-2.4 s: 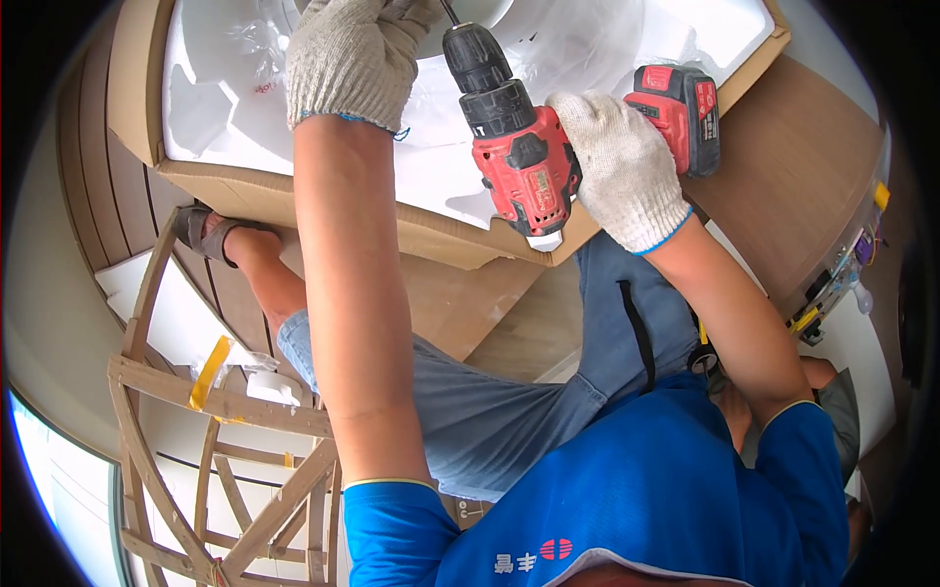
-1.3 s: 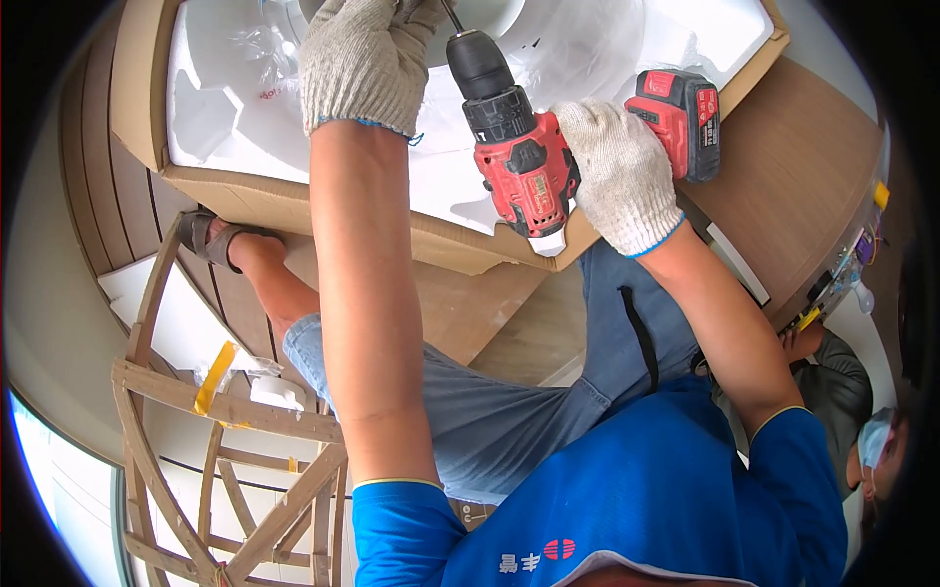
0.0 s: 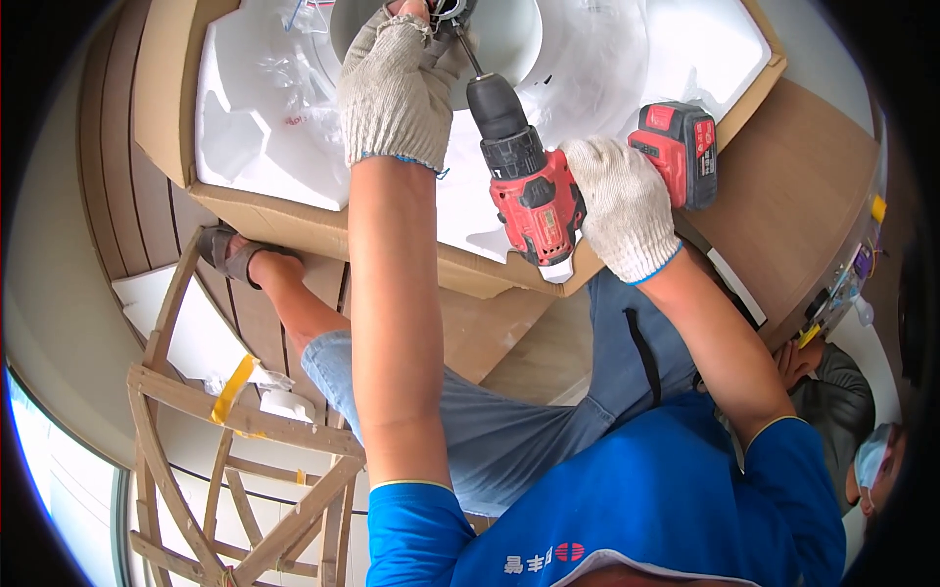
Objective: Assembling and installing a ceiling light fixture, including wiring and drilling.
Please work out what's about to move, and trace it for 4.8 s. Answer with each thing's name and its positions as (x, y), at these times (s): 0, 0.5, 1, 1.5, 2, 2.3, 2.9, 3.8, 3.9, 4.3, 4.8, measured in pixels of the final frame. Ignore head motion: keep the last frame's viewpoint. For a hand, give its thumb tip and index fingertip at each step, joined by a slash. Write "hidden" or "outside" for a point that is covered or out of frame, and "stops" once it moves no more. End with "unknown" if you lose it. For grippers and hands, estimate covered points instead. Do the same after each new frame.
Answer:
red and black cordless drill: (570, 191) (572, 189) (572, 181) (572, 182) (580, 169) (579, 165) (575, 164) (585, 152) (591, 165) (653, 342) (824, 511)
left hand: (405, 3)/outside outside (415, 1)/outside (428, 6)/outside (428, 17)/(437, 0) (427, 16)/(434, 2) (424, 16)/outside (422, 15)/outside (422, 16)/(429, 1) (381, 49)/(351, 13) (415, 298)/(414, 270)
right hand: (584, 178)/(570, 155) (589, 178)/(576, 155) (590, 173)/(577, 153) (592, 182)/(581, 162) (590, 172)/(587, 159) (589, 170)/(586, 156) (586, 171)/(581, 152) (595, 160)/(588, 139) (596, 161)/(590, 141) (622, 294)/(610, 253) (773, 472)/(814, 448)

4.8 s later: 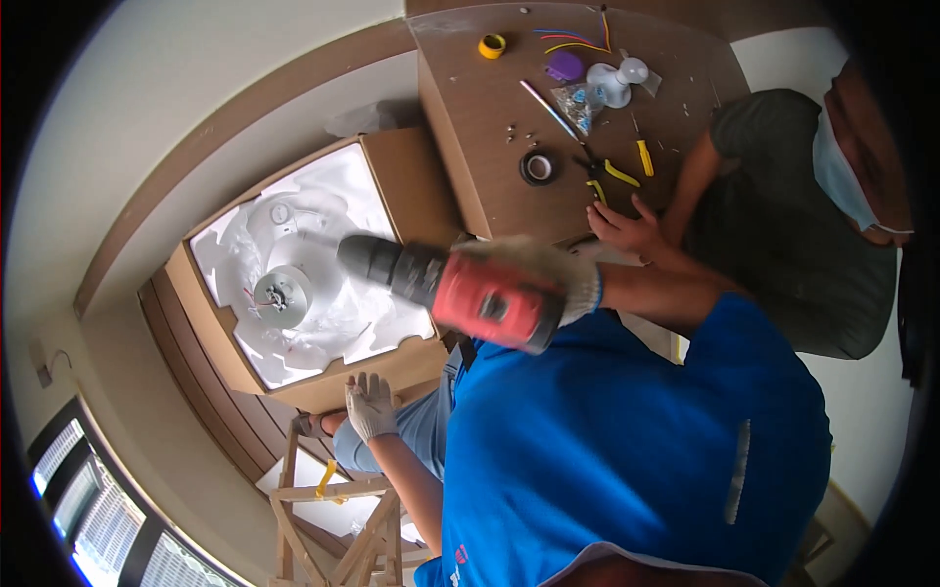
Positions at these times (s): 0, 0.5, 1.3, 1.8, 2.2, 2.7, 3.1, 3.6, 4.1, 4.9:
red and black cordless drill: (485, 296) (564, 59) (495, 55) (488, 65) stops
left hand: (353, 386)/(349, 377) (362, 380)/(358, 369) (376, 423)/(370, 417) (492, 455)/(489, 447) (561, 398)/(560, 392) (557, 460)/(553, 455) (438, 581)/(437, 579) outside outside outside
right hand: (484, 322)/(450, 284) (520, 72)/(522, 52) (494, 69)/(501, 48) (468, 219)/(447, 208) (478, 201)/(481, 196) (461, 250)/(467, 241) (469, 261)/(462, 243) (492, 248)/(491, 237) (488, 259)/(493, 251) (500, 303)/(478, 305)

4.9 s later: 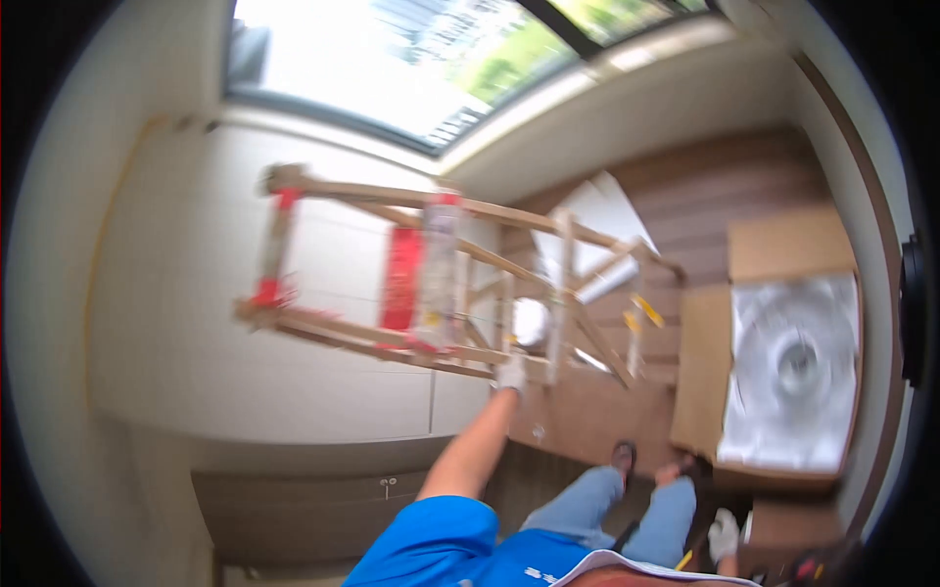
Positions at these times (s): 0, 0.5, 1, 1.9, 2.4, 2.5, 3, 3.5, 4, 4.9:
yellow-handled wire stripper: (684, 561) (645, 527) (607, 492) (645, 549) (661, 529) (659, 537) (473, 446) (414, 426) (373, 392) (352, 383)
black electrical tape roll: hidden hidden (597, 493) (616, 555) (602, 526) (628, 529) (413, 427) (373, 400) (366, 397) (366, 387)
left hand: (518, 349)/(510, 357) (528, 394)/(536, 385) (468, 358)/(466, 336) (508, 412)/(516, 397) (468, 425)/(477, 416) (461, 423)/(469, 414) (415, 458)/(414, 412) (393, 431)/(397, 416) (369, 393)/(379, 387) (372, 373)/(374, 380)
right hand: (714, 529)/(720, 513) (648, 333)/(639, 333) (603, 514)/(612, 494) (623, 552)/(626, 544) (616, 529)/(621, 516) (633, 536)/(645, 525) (425, 443)/(428, 417) (382, 407)/(386, 394) (365, 407)/(378, 398) (363, 385)/(366, 380)

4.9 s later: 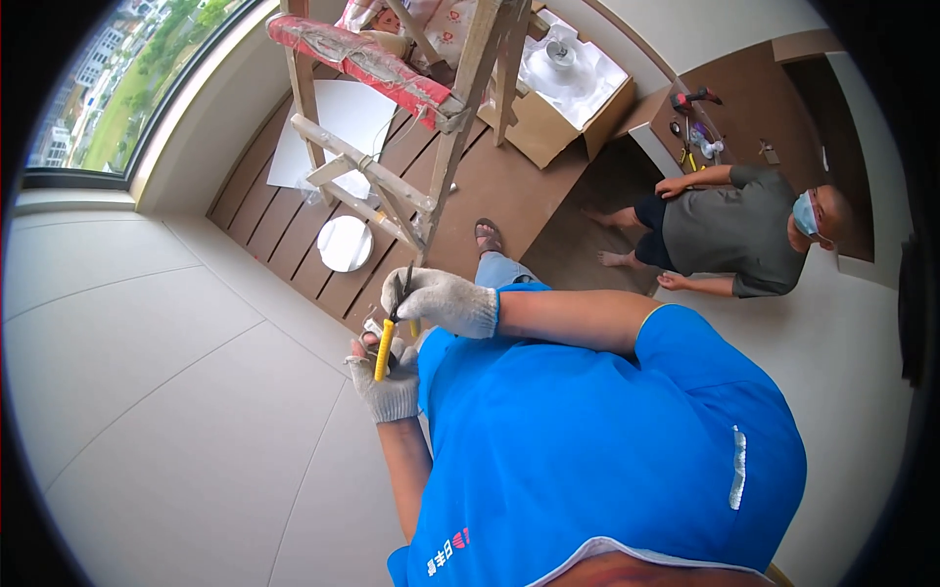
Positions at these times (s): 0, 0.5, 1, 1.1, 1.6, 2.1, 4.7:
yellow-handled wire stripper: (392, 326) (446, 293) (475, 263) (483, 264) (490, 261) (484, 257) hidden
black electrical tape roll: (382, 360) (406, 373) (408, 386) (416, 382) hidden hidden hidden
white receiver module with wires: (372, 327) (372, 327) (372, 327) (372, 327) (372, 327) (372, 327) (150, 58)
left hand: (350, 343)/(371, 339) (379, 357)/(385, 348) (377, 351)/(384, 349) (384, 354)/(390, 353) (417, 351)/(412, 349) (405, 328)/(404, 330) unknown
right hand: (401, 312)/(392, 305) (432, 264)/(400, 256) (454, 214)/(451, 232) (458, 221)/(459, 237) (473, 250)/(475, 264) (482, 243)/(479, 258) unknown

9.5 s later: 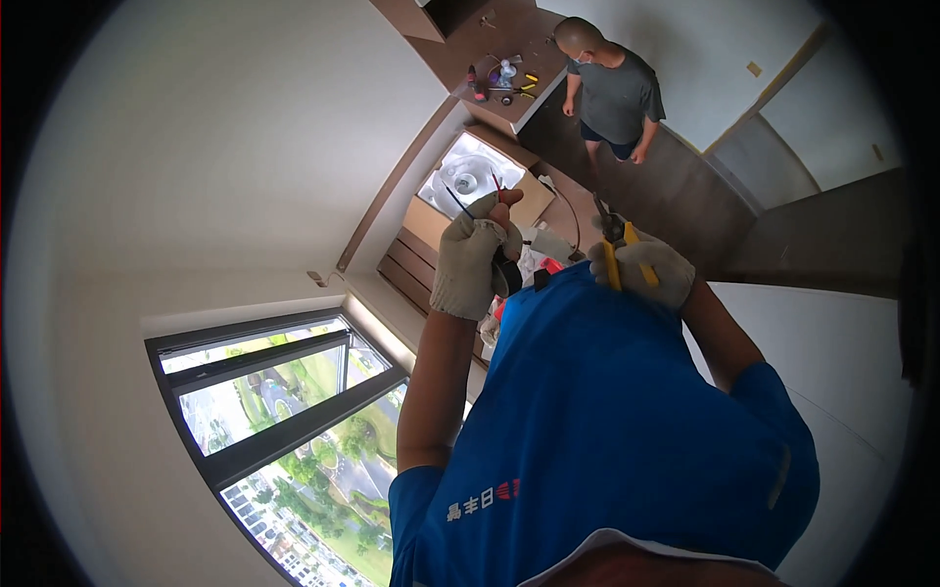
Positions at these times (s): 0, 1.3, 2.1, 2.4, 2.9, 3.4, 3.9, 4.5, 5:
yellow-handled wire stripper: (617, 241) (535, 219) (527, 227) (524, 231) (525, 237) (516, 245) (506, 253) (529, 259) (542, 282)
black electrical tape roll: (505, 274) (507, 295) (506, 296) (504, 302) (505, 304) (504, 314) (500, 320) (506, 315) hidden
white receiver module with wires: (551, 245) (543, 258) (533, 256) (534, 259) (534, 266) (533, 273) (526, 277) (525, 274) hidden
left hand: (501, 207)/(518, 199) (493, 236)/(509, 222) (489, 252)/(503, 229) (487, 253)/(502, 235) (493, 261)/(510, 250) (487, 267)/(507, 262) (479, 272)/(497, 268) (497, 278)/(509, 267) (520, 277)/(515, 287)
right hand: (610, 266)/(594, 246) (538, 249)/(533, 186) (529, 244)/(522, 193) (522, 253)/(519, 197) (540, 242)/(518, 207) (532, 252)/(508, 215) (517, 256)/(503, 229) (545, 266)/(519, 237) (536, 296)/(520, 267)

